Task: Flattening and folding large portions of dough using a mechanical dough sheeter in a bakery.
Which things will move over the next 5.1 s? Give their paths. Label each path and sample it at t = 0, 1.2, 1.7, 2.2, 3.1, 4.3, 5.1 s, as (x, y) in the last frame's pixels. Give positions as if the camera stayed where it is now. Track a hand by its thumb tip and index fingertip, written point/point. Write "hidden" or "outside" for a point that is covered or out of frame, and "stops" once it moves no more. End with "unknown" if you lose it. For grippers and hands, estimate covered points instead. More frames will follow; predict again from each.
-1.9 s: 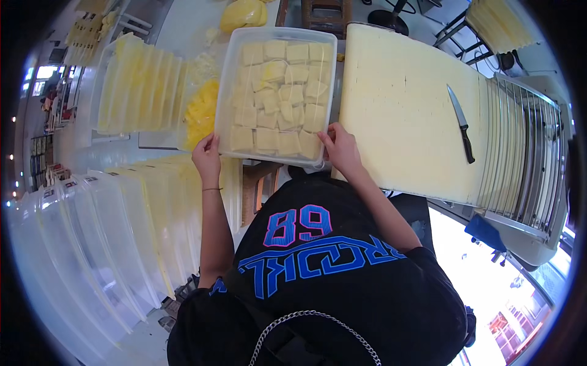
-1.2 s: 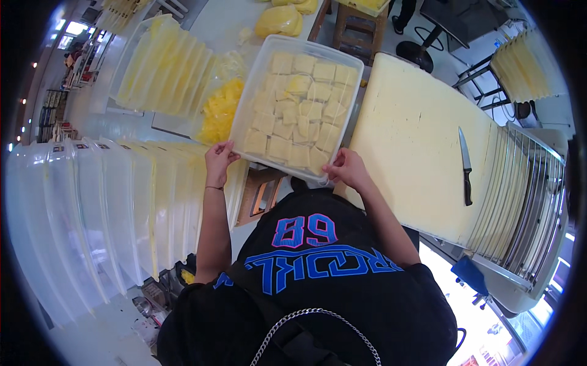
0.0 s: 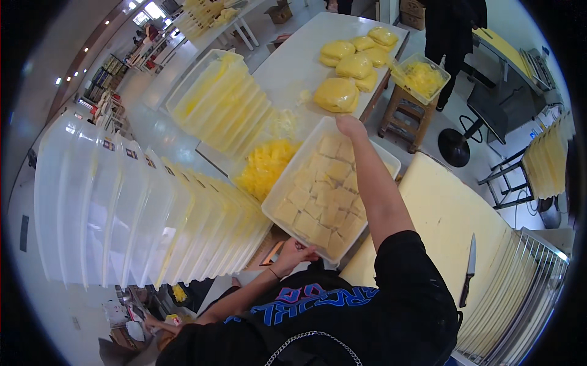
clear plastic tub of dough squares: (326, 190) (328, 191) (335, 190) stops
left hand: (313, 248)/(312, 242) (272, 211)/(267, 209) (274, 181)/(275, 194) (275, 181)/(277, 192) (279, 183)/(282, 197) (273, 178)/(275, 188) (280, 167)/(272, 163)
right hand: (337, 119)/(342, 122) (339, 115)/(343, 120) (397, 133)/(403, 148) (405, 149)/(409, 152) (355, 237)/(362, 244) (352, 235)/(351, 241) (390, 210)/(408, 199)

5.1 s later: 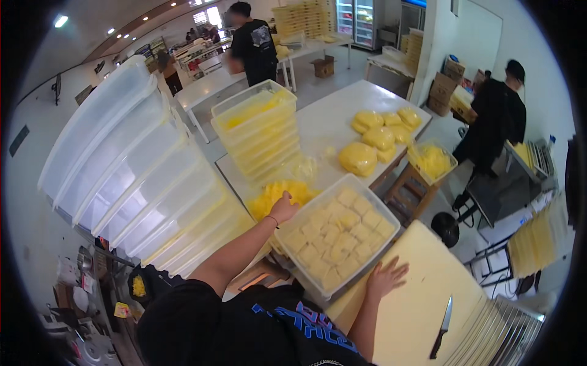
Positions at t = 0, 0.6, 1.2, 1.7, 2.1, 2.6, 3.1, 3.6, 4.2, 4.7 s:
wrapped yellow dough lump: (358, 157) (353, 154) (358, 158) (357, 163) (361, 148) (451, 212) (451, 304) stops
wrapped yellow dough lump: hidden hidden hidden hidden (363, 164) (363, 164) (363, 164) (363, 164) (364, 159) (392, 139)
left hand: (295, 204)/(288, 199) (345, 168)/(340, 155) (348, 167)/(361, 154) (343, 156)/(351, 151) (360, 134)/(359, 134) (458, 221)/(470, 208) (404, 171)/(409, 167) (343, 162)/(335, 164) (353, 155)/(349, 155) (387, 114)/(393, 107)

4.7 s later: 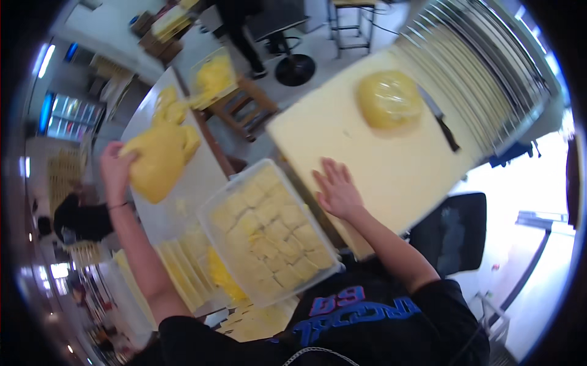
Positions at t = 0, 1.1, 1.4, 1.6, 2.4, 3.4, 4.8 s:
wrapped yellow dough lump: (158, 160) (405, 165) stops
black padded stool: (451, 233) (451, 233) (451, 233) (451, 233) (451, 233) (451, 233) (438, 231)
left hand: (132, 157)/(126, 147) (405, 205)/(412, 173) (402, 192)/(408, 169) (402, 189)/(409, 168) (397, 190)/(402, 172) (392, 215)/(397, 203) (385, 211)/(402, 202)
right hand: (319, 194)/(318, 172) (420, 183)/(431, 163) (415, 183)/(426, 161) (417, 182)/(428, 158) (415, 181)/(426, 157) (464, 190)/(467, 181) (461, 213)/(460, 218)

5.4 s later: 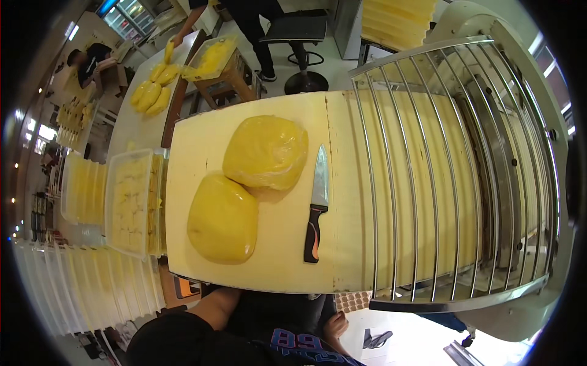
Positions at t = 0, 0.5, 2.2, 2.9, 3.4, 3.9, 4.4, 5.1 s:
black-handled kitchen knife: (317, 204) (317, 204) (317, 204) (317, 204) (389, 228) (571, 193) hidden hidden
left hand: (234, 252)/(253, 245) (223, 248)/(237, 234) (251, 243)/(265, 235) unknown
right hand: (338, 314)/(337, 316) (340, 306)/(341, 306) (442, 218)/(464, 220) (354, 238)/(372, 229) (381, 246)/(388, 223) unknown

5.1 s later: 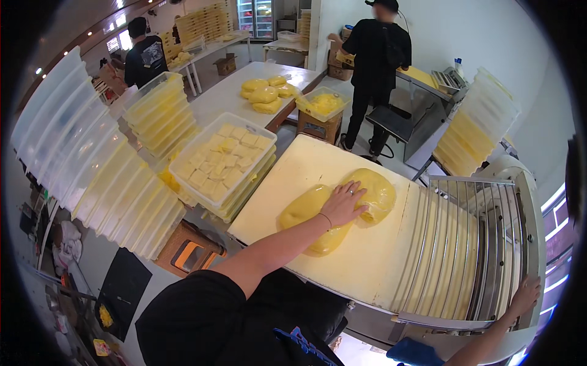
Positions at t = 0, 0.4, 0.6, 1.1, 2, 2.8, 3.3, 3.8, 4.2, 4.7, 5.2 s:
right hand: (529, 277)/(539, 279) (529, 281)/(538, 282) (531, 279)/(540, 280) (530, 281)/(538, 280) (387, 209)/(390, 216) (397, 208)/(398, 210) (399, 198)/(404, 203) (403, 203)/(404, 207) (402, 220)/(403, 224) (389, 209)/(396, 205) (385, 218)/(385, 215)

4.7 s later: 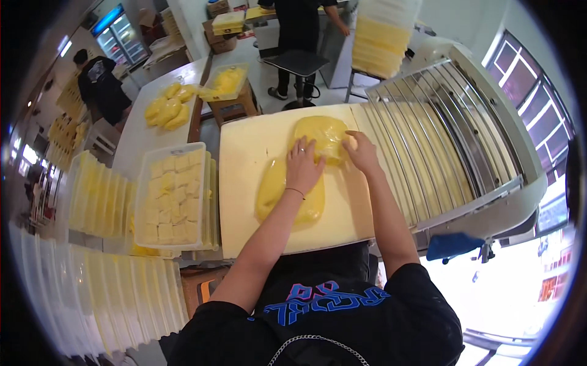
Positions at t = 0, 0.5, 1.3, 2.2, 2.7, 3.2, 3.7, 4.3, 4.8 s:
wrapped yellow dough lump: (321, 139) (321, 141) (318, 142) (317, 141) (312, 144) (314, 139) (316, 141) (320, 139) (372, 149)
left hand: (321, 159)/(313, 143) (322, 159)/(312, 143) (320, 159)/(311, 143) (325, 159)/(314, 143) (325, 159)/(313, 142) (307, 152)/(299, 141) (305, 139)/(291, 138) (300, 124)/(298, 129) (372, 106)/(373, 107)
right hand: (347, 143)/(350, 135) (348, 153)/(346, 150) (358, 166)/(362, 165) (342, 158)/(344, 156) (338, 129)/(339, 127) (272, 135)/(272, 129) (318, 134)/(329, 122) (330, 131)/(337, 122) (376, 133)/(362, 125)

